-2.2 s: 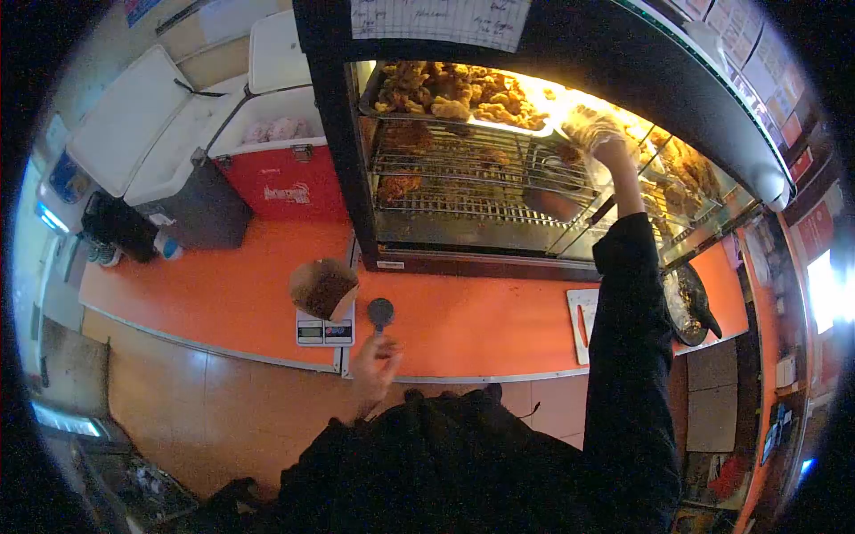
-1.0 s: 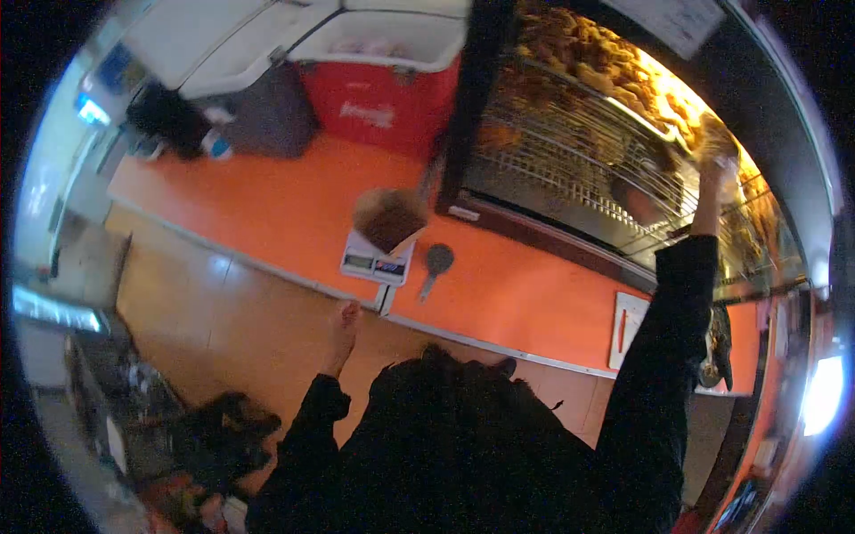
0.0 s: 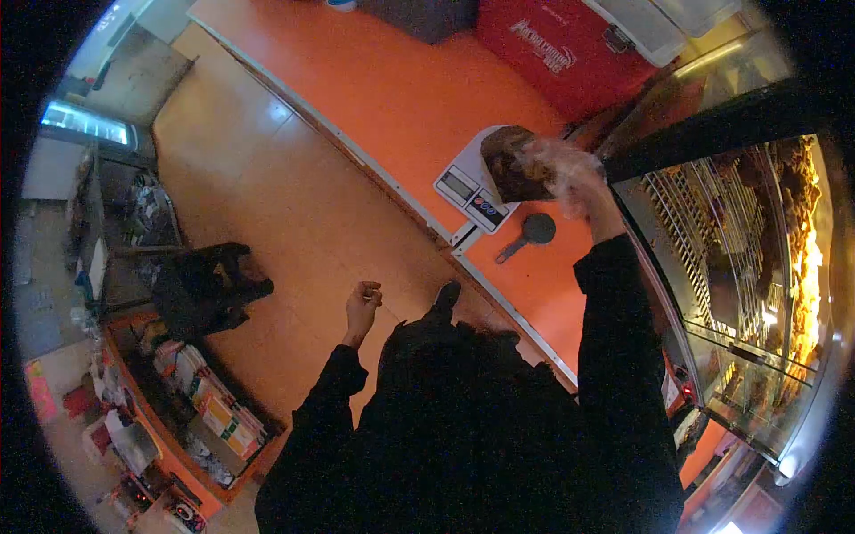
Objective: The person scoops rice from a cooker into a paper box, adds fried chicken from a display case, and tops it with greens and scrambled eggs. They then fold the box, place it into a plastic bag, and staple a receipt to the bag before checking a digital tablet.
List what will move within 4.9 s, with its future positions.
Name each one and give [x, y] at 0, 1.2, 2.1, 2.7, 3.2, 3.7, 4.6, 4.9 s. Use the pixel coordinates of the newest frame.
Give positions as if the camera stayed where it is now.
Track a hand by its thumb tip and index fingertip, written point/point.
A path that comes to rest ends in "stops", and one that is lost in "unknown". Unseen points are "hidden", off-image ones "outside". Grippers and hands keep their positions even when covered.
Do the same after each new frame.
brown paper food box: [517, 163] [517, 163] [533, 214] [391, 361] [219, 425] [163, 422] [164, 472] [171, 474]
handful of fried chicken pieces: [532, 162] [520, 172] [535, 219] [380, 384] [214, 440] [160, 433] [158, 477] [164, 477]
sliding glass display door: [748, 384] [748, 384] [746, 383] [732, 305] hidden hidden hidden hidden
left hand: [377, 291]/[377, 287] [397, 268]/[396, 260] [501, 226]/[495, 215] [368, 398]/[365, 389] [228, 447]/[236, 443] [173, 441]/[178, 438] [167, 482]/[169, 479] [171, 482]/[172, 478]
right hand: [531, 157]/[525, 150] [554, 173]/[547, 156] [740, 348]/[739, 347] [583, 252]/[583, 238] [204, 332]/[204, 321] [112, 327]/[113, 322] [132, 447]/[133, 446] [142, 430]/[143, 429]

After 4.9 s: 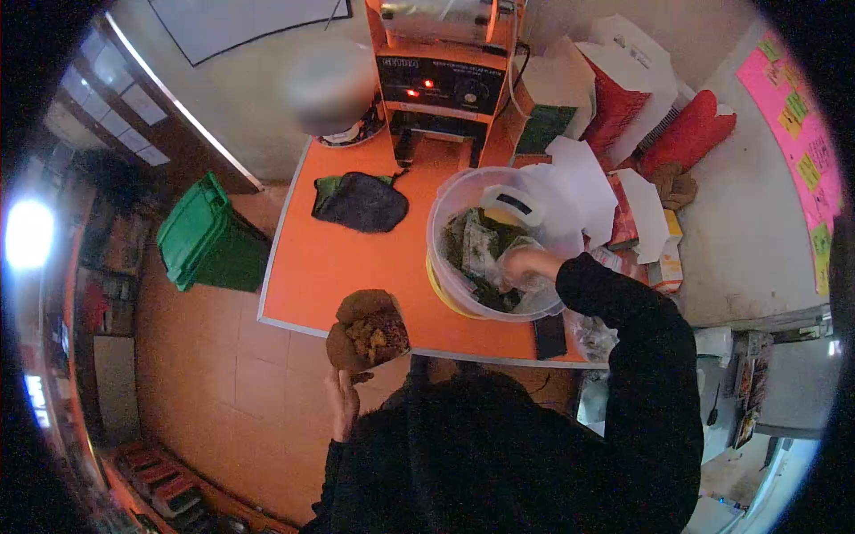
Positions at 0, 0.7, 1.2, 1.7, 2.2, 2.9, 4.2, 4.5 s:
brown paper food box: [369, 332] [374, 319] [373, 314] [381, 321] [396, 322] [405, 341] [178, 515] [159, 528]
handful of fried chicken pieces: [367, 339] [372, 324] [369, 319] [377, 325] [390, 327] [388, 346] [185, 522] [164, 532]
portion of greens: hidden hidden hidden hidden hidden [422, 337] [184, 509] [160, 521]
left hand: [343, 367]/[352, 360] [347, 352]/[357, 350] [342, 348]/[352, 346] [345, 354]/[357, 351] [354, 357]/[363, 355] [373, 379]/[378, 368] [199, 529]/[206, 530] outside
right hand: [510, 275]/[512, 274] [502, 297]/[505, 294] [533, 272]/[535, 267] [494, 279]/[497, 276] [527, 270]/[530, 267] [498, 287]/[471, 272] [147, 403]/[150, 402] [138, 475]/[141, 476]

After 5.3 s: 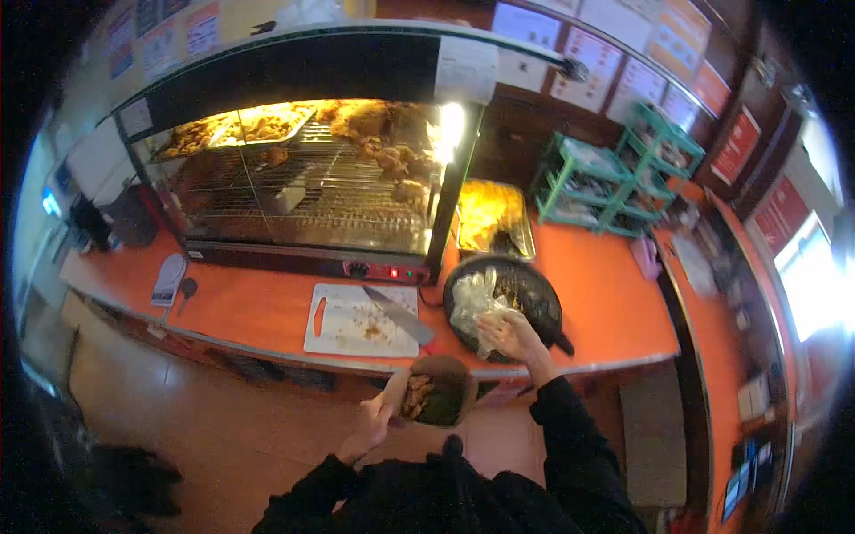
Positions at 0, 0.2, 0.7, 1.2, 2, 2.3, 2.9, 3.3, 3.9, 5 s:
brown paper food box: [436, 392] [438, 362] [425, 316] [448, 302] [459, 325] [465, 309] [490, 265] [507, 264] [500, 280] [500, 280]
handful of fried chicken pieces: [418, 395] [445, 330] [442, 263] [472, 250] [485, 277] [495, 256] [522, 208] [535, 195] [516, 211] hidden
portion of greens: [444, 405] [470, 327] [463, 260] [491, 245] [502, 271] [512, 250] [535, 203] [547, 193] [526, 208] [500, 198]
black egg scoop: [505, 244] [505, 244] [505, 244] [503, 234] [489, 239] [494, 250] [518, 222] [516, 253] [520, 254] [496, 279]
portion of scrambled eggs: hidden hidden hidden hidden hidden hidden [547, 166] [557, 154] [523, 203] hidden
left hand: [388, 402]/[395, 394] [407, 382]/[410, 378] [405, 332]/[407, 336] [445, 309]/[438, 316] [456, 337]/[456, 345] [466, 317]/[465, 327] [476, 274]/[474, 276] [493, 274]/[491, 271] [485, 297]/[478, 282] [485, 260]/[488, 256]
right hand: [502, 311]/[491, 307] [473, 281]/[467, 276] [497, 190]/[492, 195] [506, 242]/[510, 243] [498, 244]/[497, 244] [509, 245]/[507, 246] [531, 216]/[535, 220] [540, 247]/[537, 244] [534, 243]/[535, 245] [503, 263]/[505, 267]

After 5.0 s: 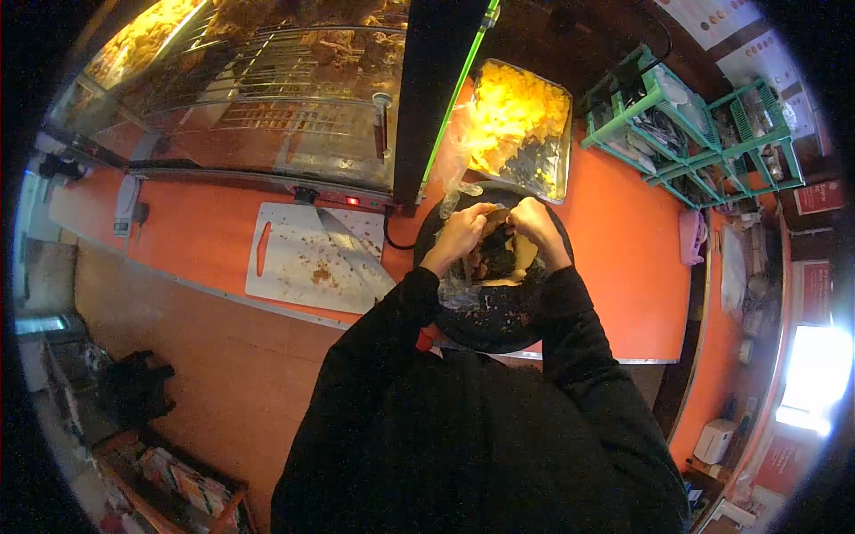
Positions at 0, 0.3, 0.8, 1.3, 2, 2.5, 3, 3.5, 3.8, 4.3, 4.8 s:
brown paper food box: [497, 251] [497, 250] [500, 249] [499, 247] [605, 320] [652, 362] [652, 291] [664, 279] stops
handful of fried chicken pieces: hidden hidden [478, 260] [482, 257] [592, 329] hidden hidden hidden [673, 280] stops
portion of greens: [498, 258] [498, 258] [502, 260] [505, 260] [599, 331] hidden hidden hidden [673, 283] stops
black egg scoop: [501, 218] [502, 221] [538, 206] [533, 171] stops
portion of scrambled eggs: hidden hidden [500, 234] [501, 234] [619, 317] [662, 365] [670, 326] [674, 289] [675, 268] stops
white printed receipt: hidden hidden hidden hidden [729, 103] [764, 382] [780, 311] [770, 294] [757, 254] [755, 238] [761, 243]
left hand: [482, 217]/[491, 206] [478, 219]/[487, 209] [461, 219]/[462, 206] [396, 208]/[393, 189] unknown
right hand: [511, 217]/[514, 220] [507, 217]/[513, 229] [563, 212]/[558, 220] [536, 244]/[543, 247] [627, 327]/[611, 333] [659, 370]/[658, 372] [660, 286]/[654, 287] [705, 241]/[703, 241] [714, 211]/[710, 214] [691, 199]/[691, 201] [665, 194]/[667, 191]

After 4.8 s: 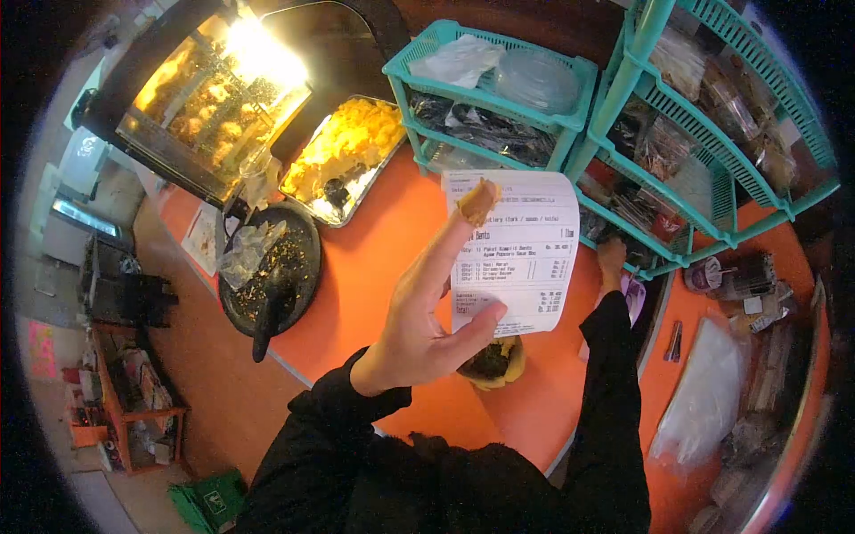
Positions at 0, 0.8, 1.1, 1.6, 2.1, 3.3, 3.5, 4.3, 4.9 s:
brown paper food box: [492, 362] [492, 362] [492, 362] [492, 362] [492, 362] [480, 354] [485, 355] [484, 353] [487, 341]
white printed receipt: [512, 252] [469, 252] [402, 278] [414, 213] stops
small sauce packet: hidden hidden hidden hidden [474, 338] [464, 353] [464, 353] [464, 353] hidden
left hand: [498, 305]/[472, 201] [493, 320]/[430, 196] [408, 310]/[387, 237] [392, 337]/[386, 298] [448, 383]/[446, 344] [470, 370]/[458, 337] [480, 382]/[487, 342] [467, 380]/[466, 350] [479, 362]/[473, 347]
right hand: [598, 244]/[606, 241] [574, 249]/[582, 246] [745, 155]/[750, 157] [753, 162]/[759, 146] [487, 331]/[489, 325] [502, 361]/[491, 344] [505, 352]/[503, 335] [492, 342]/[502, 330] [502, 335]/[517, 325]

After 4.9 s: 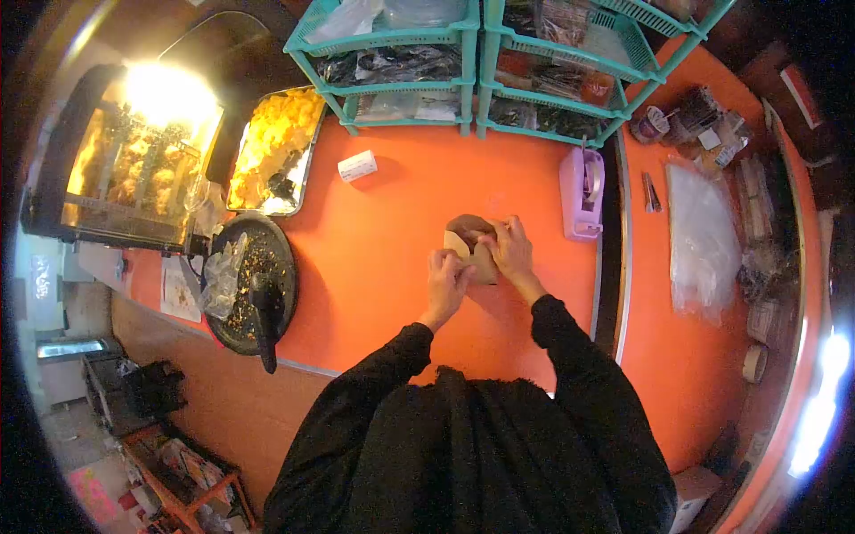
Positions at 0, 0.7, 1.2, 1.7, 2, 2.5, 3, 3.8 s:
brown paper food box: [472, 250] [475, 290] [470, 297] [490, 325] [493, 324] [499, 327] [490, 340] [491, 335]
left hand: [473, 272]/[462, 260] [472, 306]/[463, 278] [462, 316]/[464, 288] [483, 323]/[486, 311] [498, 328]/[491, 323] [499, 327]/[498, 317] [489, 339]/[493, 329] [497, 323]/[495, 312]
right hand: [483, 238]/[493, 224] [494, 308]/[494, 289] [494, 302]/[482, 289] [502, 327]/[504, 312] [503, 311]/[502, 304] [510, 310]/[508, 311] [506, 321]/[501, 323] [505, 318]/[498, 313]

